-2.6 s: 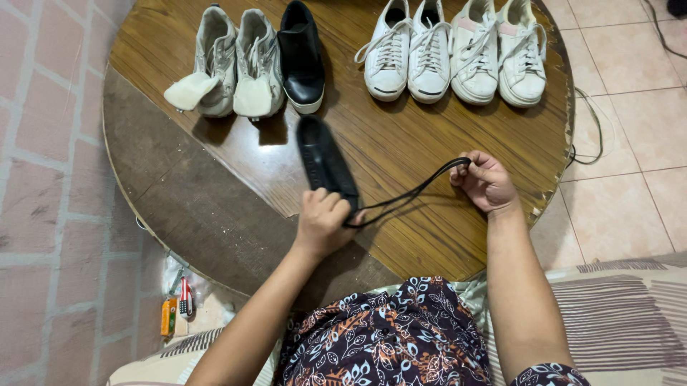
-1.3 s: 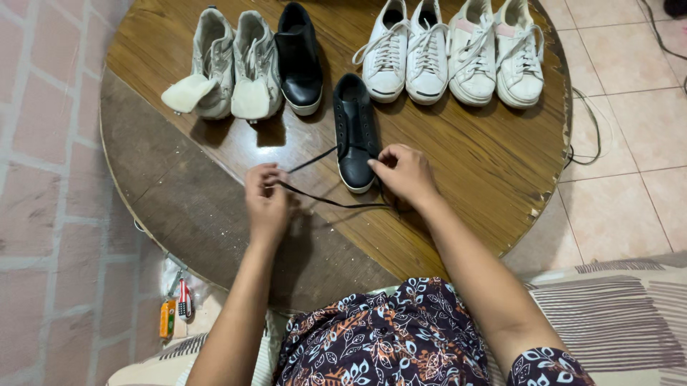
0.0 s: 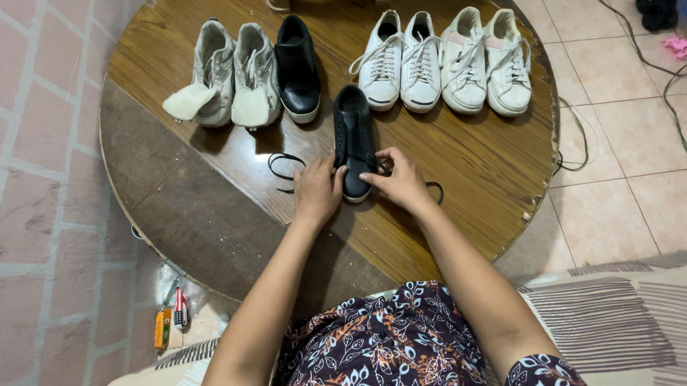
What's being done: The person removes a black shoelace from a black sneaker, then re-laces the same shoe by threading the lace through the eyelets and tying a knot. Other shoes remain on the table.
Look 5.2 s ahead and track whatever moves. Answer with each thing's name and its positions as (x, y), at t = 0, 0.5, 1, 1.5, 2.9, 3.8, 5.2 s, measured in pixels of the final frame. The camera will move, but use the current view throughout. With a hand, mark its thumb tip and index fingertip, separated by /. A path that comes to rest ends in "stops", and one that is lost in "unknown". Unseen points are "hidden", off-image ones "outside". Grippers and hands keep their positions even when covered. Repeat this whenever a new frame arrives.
black low-top sneaker: (354, 143) (356, 162) (357, 158) (357, 158) (357, 158) (354, 166) (357, 160)
black shoelace: (286, 164) (359, 179) (370, 193) (386, 162) (364, 136) (287, 170) (383, 180)
left hand: (343, 169)/(334, 152) (355, 192)/(346, 172) (361, 187)/(362, 178) (381, 167)/(381, 157) (330, 142)/(329, 144) (197, 163)/(200, 171) (365, 177)/(361, 177)
right hand: (362, 178)/(380, 157) (373, 204)/(376, 196) (384, 218)/(382, 209) (383, 175)/(384, 166) (422, 139)/(438, 132) (357, 173)/(350, 159) (410, 191)/(403, 188)

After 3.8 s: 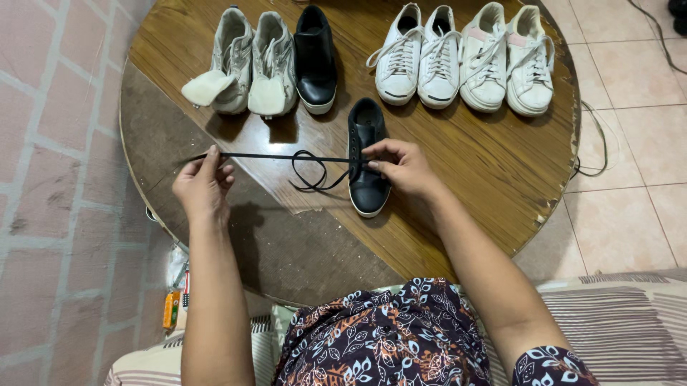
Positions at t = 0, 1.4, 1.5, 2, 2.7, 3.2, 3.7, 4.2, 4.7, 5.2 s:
black shoelace: (301, 160) (396, 174) (399, 176) (378, 170) (360, 160) (353, 161) (345, 171) (309, 165) (305, 163) (315, 169)
left hand: (213, 147)/(215, 156) (379, 169)/(375, 170) (388, 175)/(384, 175) (372, 168)/(376, 168) (358, 164)/(348, 154) (348, 159)/(346, 154) (338, 165)/(338, 166) (229, 146)/(225, 144) (351, 171)/(354, 158) (291, 156)/(291, 138)
right hand: (370, 165)/(363, 152) (422, 186)/(416, 183) (417, 193)/(411, 172) (387, 173)/(384, 171) (367, 158)/(368, 156) (358, 160)/(360, 157) (364, 172)/(367, 171) (364, 174)/(367, 174) (364, 173)/(367, 169) (367, 183)/(369, 161)

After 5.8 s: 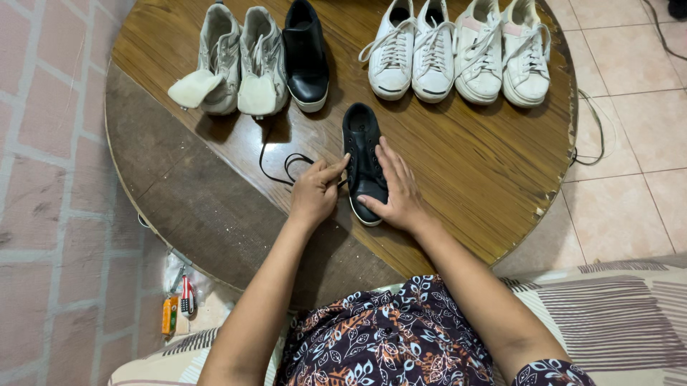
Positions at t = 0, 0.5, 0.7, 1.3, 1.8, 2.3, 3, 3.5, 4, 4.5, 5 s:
black shoelace: (292, 167) (295, 167) (335, 178) (350, 166) (374, 159) (367, 160) (352, 163) (348, 160) (337, 170) (366, 167) (366, 168)
left hand: (333, 178)/(349, 156) (333, 195)/(335, 179) (343, 188)/(333, 180) (341, 174)/(345, 163) (346, 178)/(343, 178) (334, 168)/(330, 172) (302, 176)/(300, 183) (289, 172)/(289, 179) (279, 176)/(275, 185) (370, 177)/(372, 159) (356, 163)/(352, 159)
right hand: (360, 200)/(378, 145) (357, 199)/(362, 163) (351, 190)/(350, 173) (360, 168)/(361, 162) (450, 120)/(446, 125) (412, 146)/(408, 142) (441, 147)/(433, 138) (429, 135)/(422, 133) (398, 153)/(398, 147) (377, 165)/(376, 159) (385, 153)/(386, 150)

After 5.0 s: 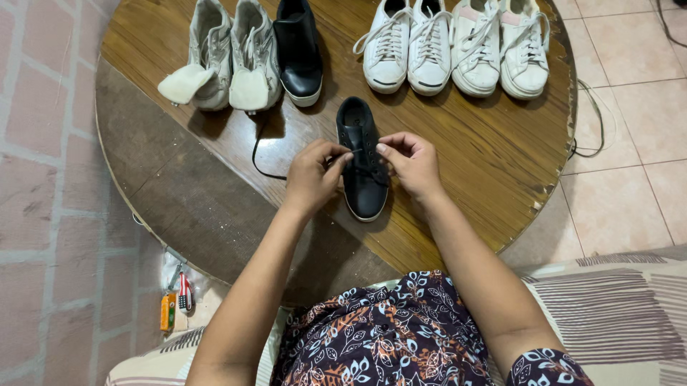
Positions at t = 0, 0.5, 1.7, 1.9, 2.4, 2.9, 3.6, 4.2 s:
black shoelace: (361, 164) (364, 166) (373, 163) (377, 161) (377, 161) (367, 166) stops
left hand: (350, 159)/(346, 155) (358, 162)/(355, 160) (369, 167)/(365, 162) (368, 167)/(362, 163) (356, 162)/(355, 154) (336, 165)/(337, 162) (344, 169)/(342, 164) (336, 170)/(332, 164)
right hand: (380, 148)/(380, 145) (370, 179)/(380, 157) (391, 158)/(393, 158) (425, 145)/(426, 148) (412, 153)/(410, 139) (408, 153)/(409, 152) (391, 163)/(390, 156) (395, 163)/(389, 158)

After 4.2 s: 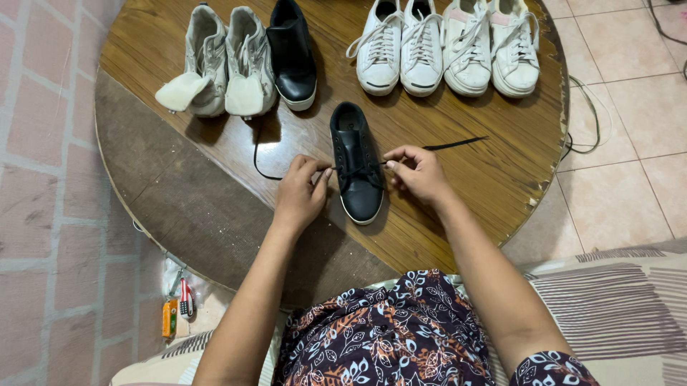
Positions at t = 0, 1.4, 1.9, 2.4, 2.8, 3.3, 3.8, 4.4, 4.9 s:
left hand: (331, 171)/(327, 166) (362, 169)/(356, 167) (363, 171)/(359, 167) (339, 164)/(339, 152) (335, 171)/(332, 169) (326, 175)/(325, 173) (332, 179)/(327, 177) (324, 177)/(330, 171) (316, 182)/(330, 172)
right hand: (389, 163)/(384, 159) (376, 160)/(381, 174) (378, 165)/(381, 161) (379, 164)/(379, 157) (377, 164)/(380, 163) (378, 165)/(379, 166) (377, 169)/(369, 163) (379, 171)/(370, 163) (386, 171)/(383, 170)

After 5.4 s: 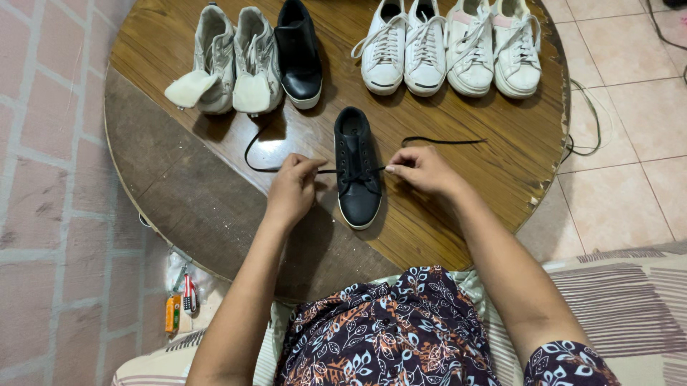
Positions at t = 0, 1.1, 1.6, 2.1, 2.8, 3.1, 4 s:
black shoelace: (356, 173) (322, 161) (289, 166) (299, 170) (364, 156) (378, 159) (353, 164)
left hand: (318, 172)/(326, 163) (290, 139)/(291, 140) (202, 153)/(205, 163) (245, 157)/(243, 159) (331, 154)/(328, 155) (336, 157)/(333, 157) (349, 159)/(347, 167)
right hand: (390, 169)/(391, 170) (387, 161)/(387, 159) (359, 176)/(356, 167) (358, 172)/(354, 162) (415, 154)/(412, 138) (430, 151)/(432, 140) (362, 166)/(360, 157)

